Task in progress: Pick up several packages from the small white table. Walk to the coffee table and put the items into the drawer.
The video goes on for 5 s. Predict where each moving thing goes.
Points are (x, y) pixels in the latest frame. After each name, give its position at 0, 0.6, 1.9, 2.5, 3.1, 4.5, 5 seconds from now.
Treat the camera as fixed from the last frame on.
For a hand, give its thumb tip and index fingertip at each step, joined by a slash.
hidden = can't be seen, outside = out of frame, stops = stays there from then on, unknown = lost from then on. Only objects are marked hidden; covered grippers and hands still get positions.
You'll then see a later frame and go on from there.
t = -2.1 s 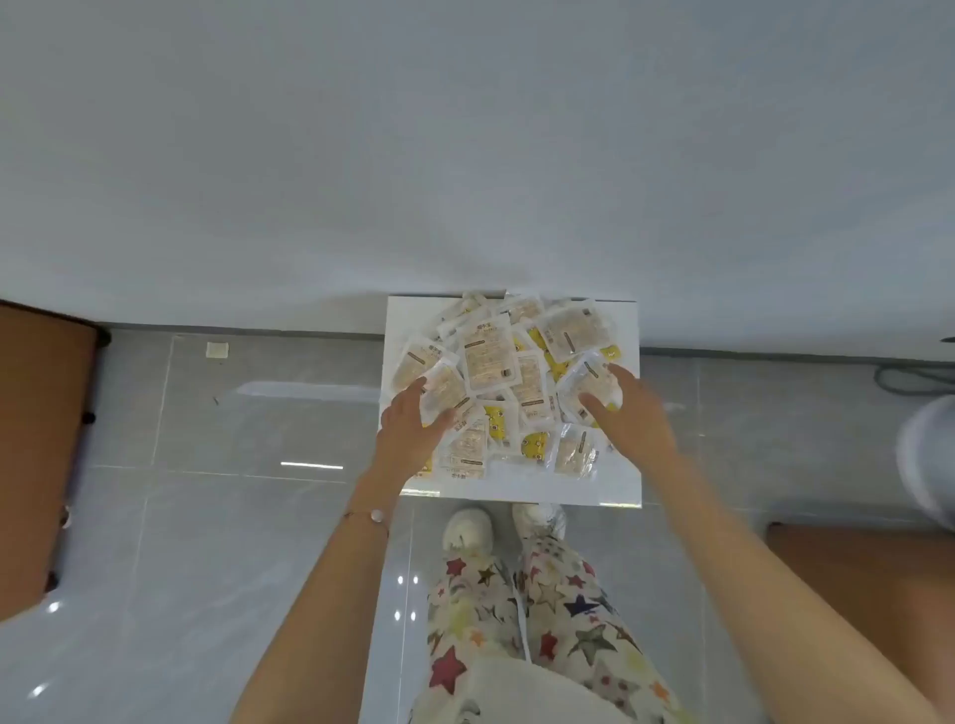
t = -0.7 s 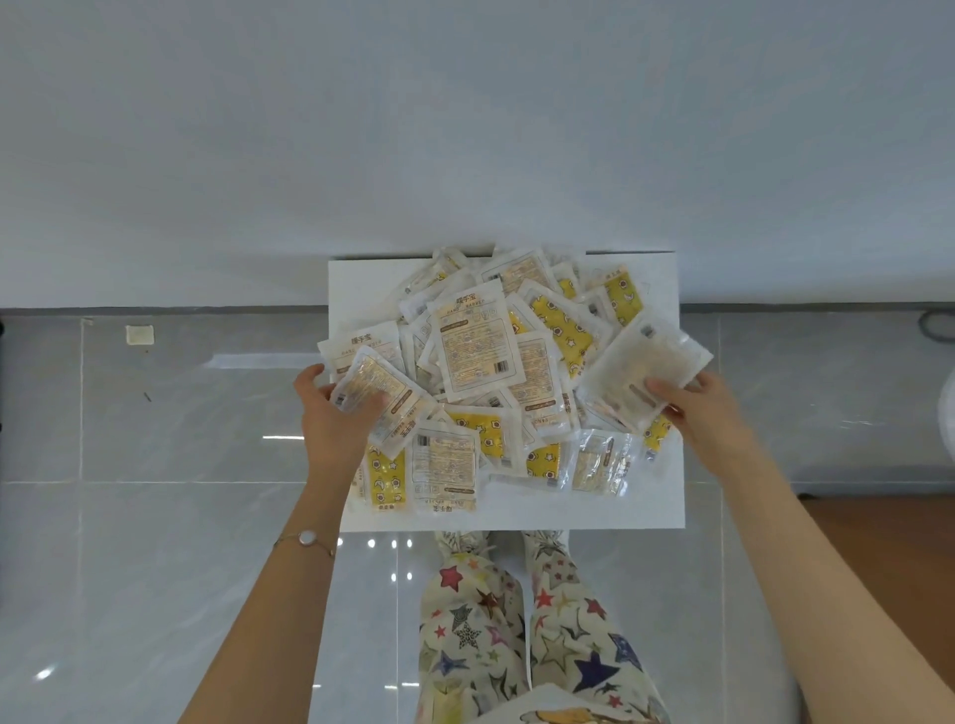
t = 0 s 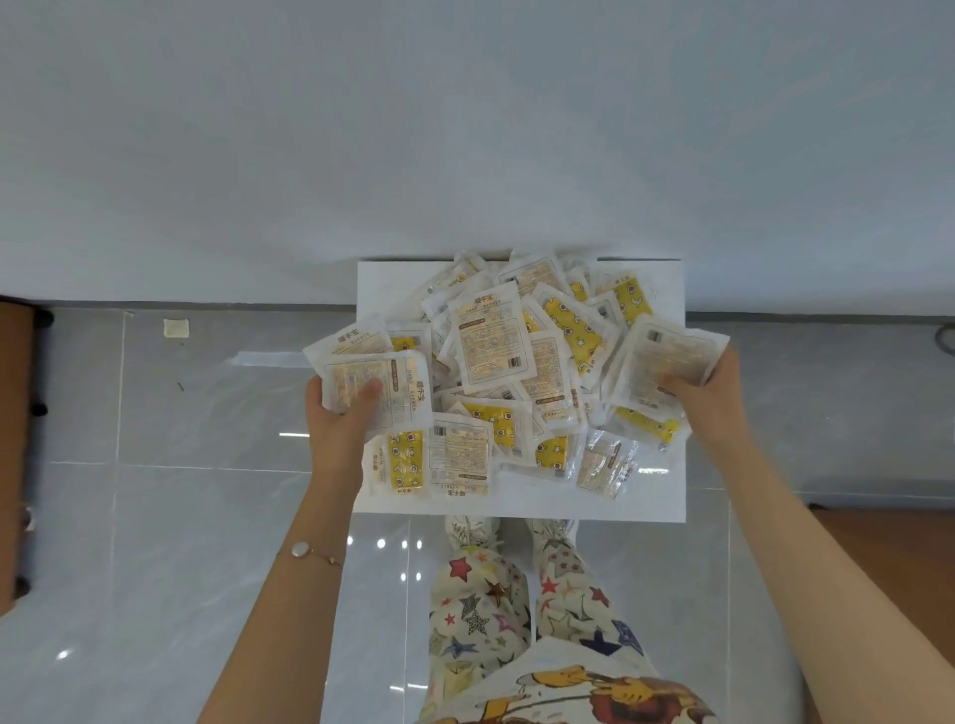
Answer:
bunch of clear snack packets: (370, 382) (243, 518) outside outside outside outside outside
bunch of clear snack packets: (662, 372) (560, 362) outside outside outside outside outside
left hand: (378, 384)/(349, 371) (229, 555)/(192, 501) outside outside outside outside outside
right hand: (659, 387)/(690, 349) (561, 353)/(602, 278) outside outside outside outside outside

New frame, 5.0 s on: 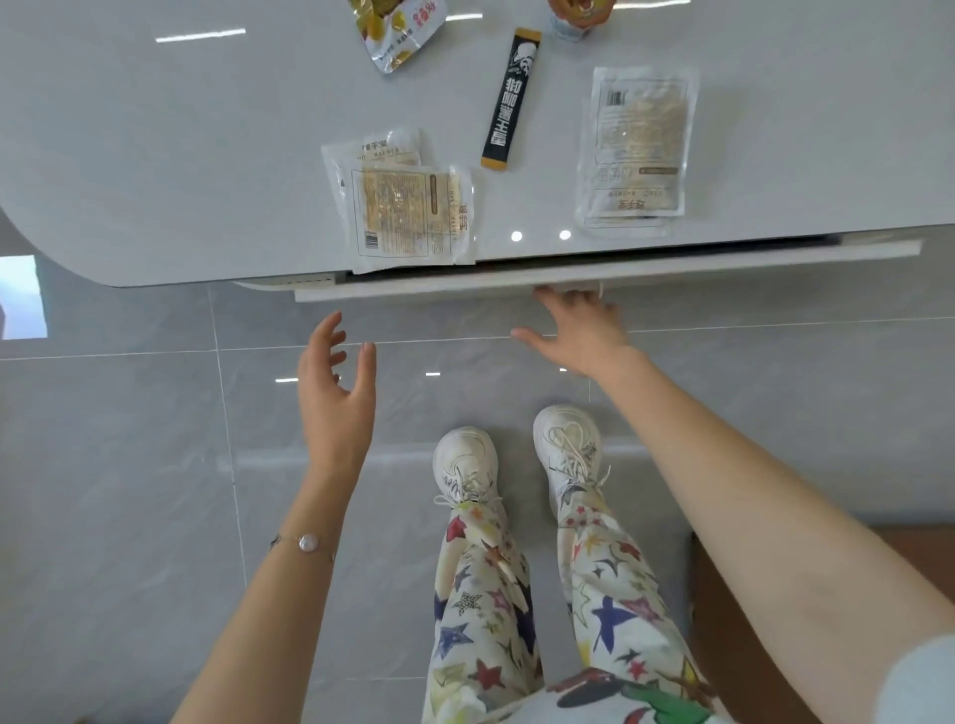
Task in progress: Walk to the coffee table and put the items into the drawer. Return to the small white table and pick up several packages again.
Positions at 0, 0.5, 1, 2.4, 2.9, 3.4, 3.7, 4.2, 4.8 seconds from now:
bunch of clear snack packets: (404, 206) (404, 206) (404, 206) (432, 336) (449, 333) (449, 333) (449, 333) hidden hidden
bunch of clear snack packets: (637, 149) (637, 149) (637, 149) (558, 323) (528, 331) (528, 331) (528, 331) hidden hidden
white coffee table drawer: (597, 269) (590, 330) (566, 343) (566, 343) (566, 343) (566, 343) (566, 343) hidden hidden
left hand: (365, 343)/(340, 315) (396, 350)/(370, 318) (384, 245)/(341, 217) (430, 335)/(410, 316) (428, 319)/(387, 272) unknown
right hand: (515, 330)/(540, 293) (527, 442)/(545, 403) (619, 242)/(617, 221) (554, 334)/(567, 314) (564, 321)/(579, 273) unknown

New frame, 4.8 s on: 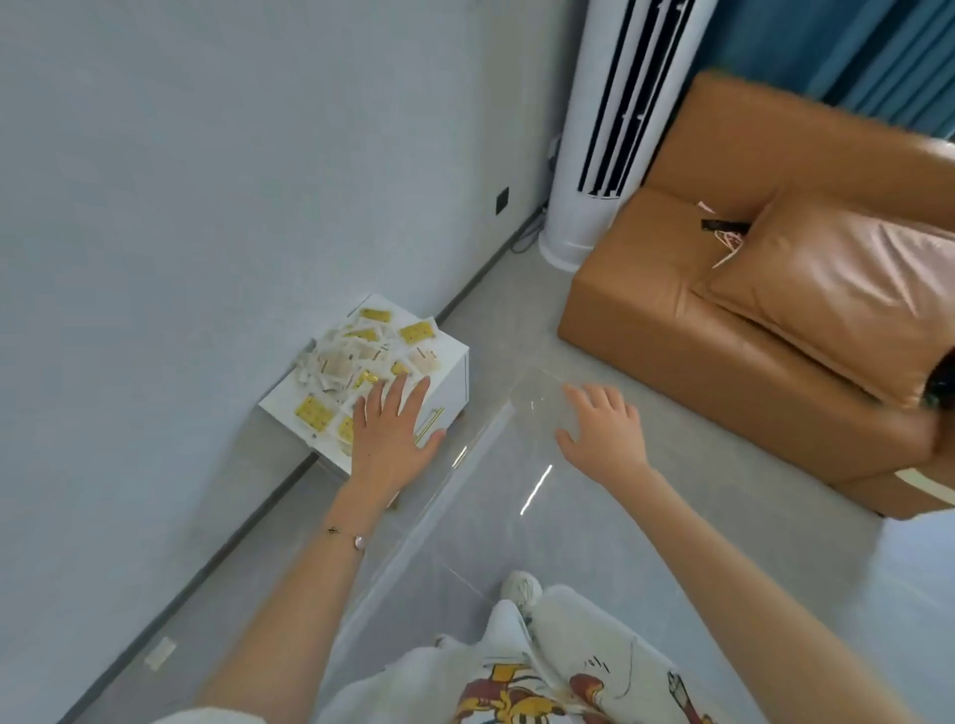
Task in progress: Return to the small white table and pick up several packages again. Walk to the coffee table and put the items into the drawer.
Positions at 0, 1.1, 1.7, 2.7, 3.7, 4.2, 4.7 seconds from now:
bunch of clear and yellow snack packets: hidden (368, 410) (368, 410) (354, 424) (289, 418) (326, 697) outside
bunch of clear snack packets: hidden (423, 358) (423, 358) (418, 356) (333, 328) (269, 528) outside
left hand: (442, 428)/(421, 382) (333, 335)/(300, 331) (367, 393)/(333, 401) (358, 431)/(342, 435) (296, 417)/(269, 438) (336, 698)/outside outside
right hand: (560, 427)/(568, 384) (451, 283)/(448, 259) (407, 341)/(404, 321) (421, 364)/(425, 343) (333, 321)/(326, 305) (267, 518)/(234, 515) outside

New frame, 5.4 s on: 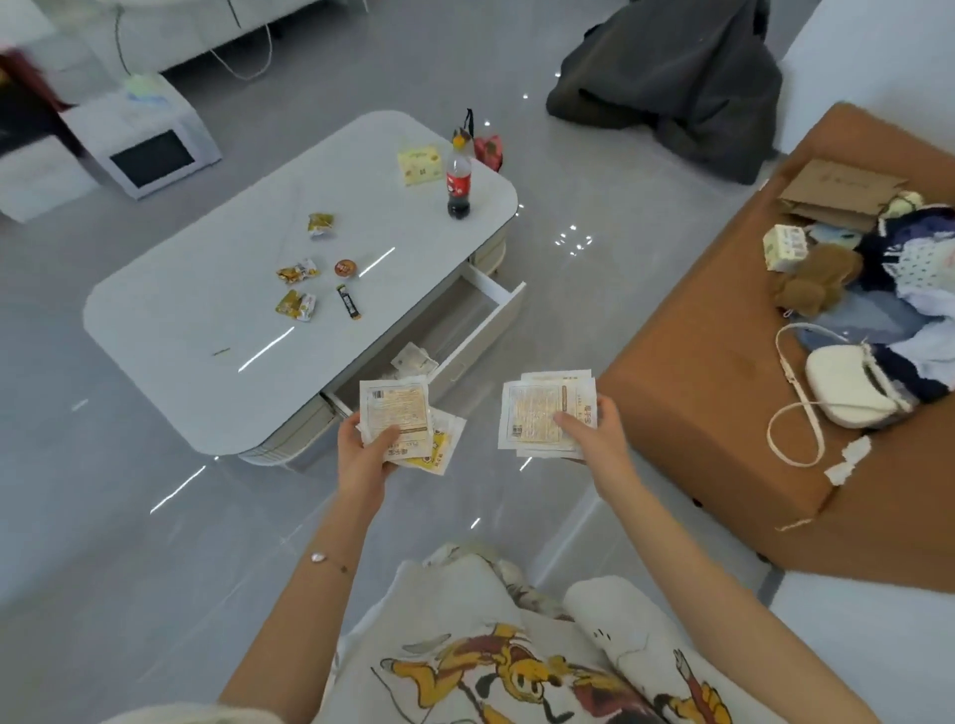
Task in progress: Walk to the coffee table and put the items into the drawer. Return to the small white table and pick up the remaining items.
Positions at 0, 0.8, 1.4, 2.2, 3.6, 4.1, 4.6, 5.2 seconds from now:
bunch of clear and yellow snack packets: (404, 424) (371, 350) (383, 384) stops
bunch of clear snack packets: (549, 413) (467, 293) (435, 342) (423, 354) stops
left hand: (399, 432)/(375, 416) (371, 355)/(354, 356) (387, 388)/(379, 388) (362, 338)/(344, 338) outside outside outside outside
right hand: (554, 417)/(575, 399) (469, 297)/(476, 289) (437, 346)/(439, 339) (399, 288)/(390, 282) outside outside outside outside

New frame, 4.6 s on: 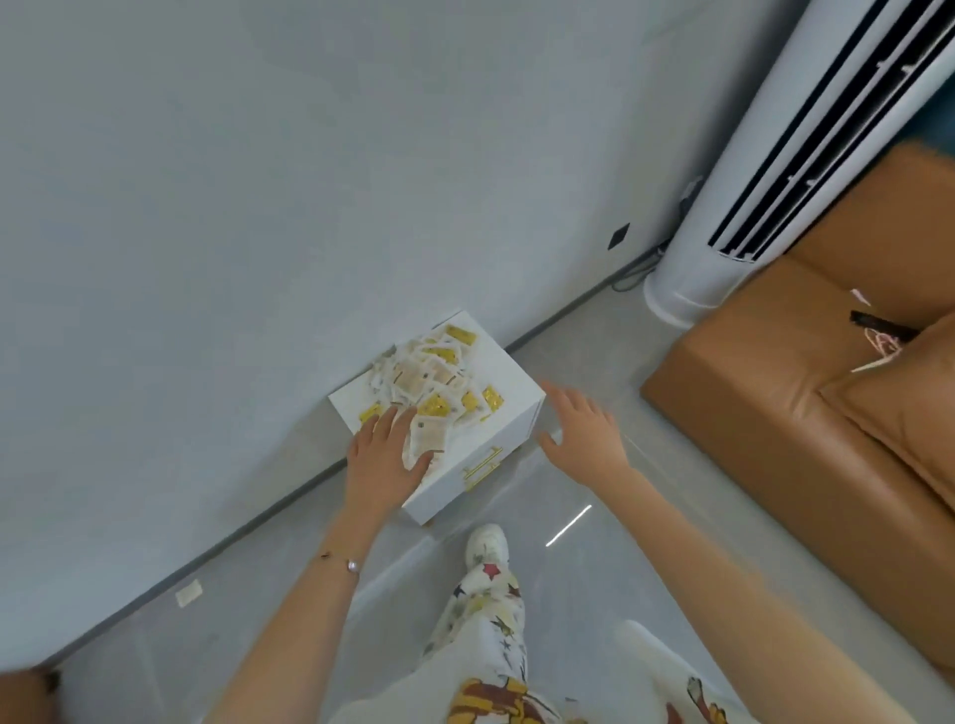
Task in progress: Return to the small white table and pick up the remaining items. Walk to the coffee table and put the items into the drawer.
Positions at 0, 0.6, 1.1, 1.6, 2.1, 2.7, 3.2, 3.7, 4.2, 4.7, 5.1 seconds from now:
bunch of clear and yellow snack packets: (434, 408) (434, 408) (434, 408) (433, 408) (434, 413) (425, 399) (375, 411) (333, 706) outside outside outside
bunch of clear snack packets: hidden (443, 368) (443, 368) (442, 366) (466, 366) (462, 347) (414, 337) (322, 543) outside outside outside
left hand: (429, 454)/(410, 414) (412, 370)/(389, 360) (421, 390)/(400, 400) (437, 409)/(410, 408) (435, 426)/(416, 409) (425, 408)/(423, 410) (362, 420)/(344, 435) outside outside outside outside
right hand: (539, 428)/(544, 377) (500, 340)/(503, 311) (456, 365)/(462, 355) (448, 381)/(454, 369) (478, 372)/(478, 364) (475, 354)/(475, 343) (423, 328)/(416, 319) (326, 520)/(296, 506) outside outside outside

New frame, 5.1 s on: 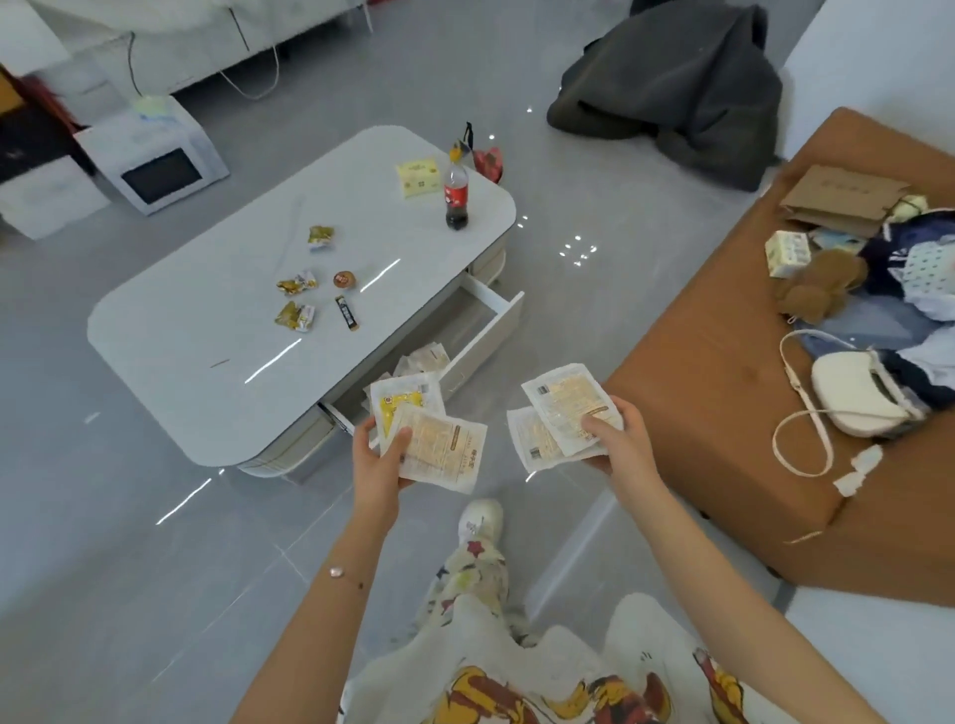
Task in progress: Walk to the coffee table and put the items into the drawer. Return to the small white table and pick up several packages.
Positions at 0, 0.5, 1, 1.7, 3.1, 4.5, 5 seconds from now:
bunch of clear and yellow snack packets: (428, 436) (381, 352) (398, 384) (395, 358) hidden hidden hidden
bunch of clear snack packets: (564, 418) (484, 305) (448, 326) (434, 315) hidden hidden hidden
left hand: (407, 429)/(387, 420) (366, 358)/(360, 363) (386, 390)/(382, 393) (386, 366)/(373, 367) (119, 693)/outside outside outside
right hand: (583, 421)/(596, 401) (495, 306)/(504, 296) (456, 329)/(457, 321) (443, 308)/(444, 293) (102, 562)/outside outside outside

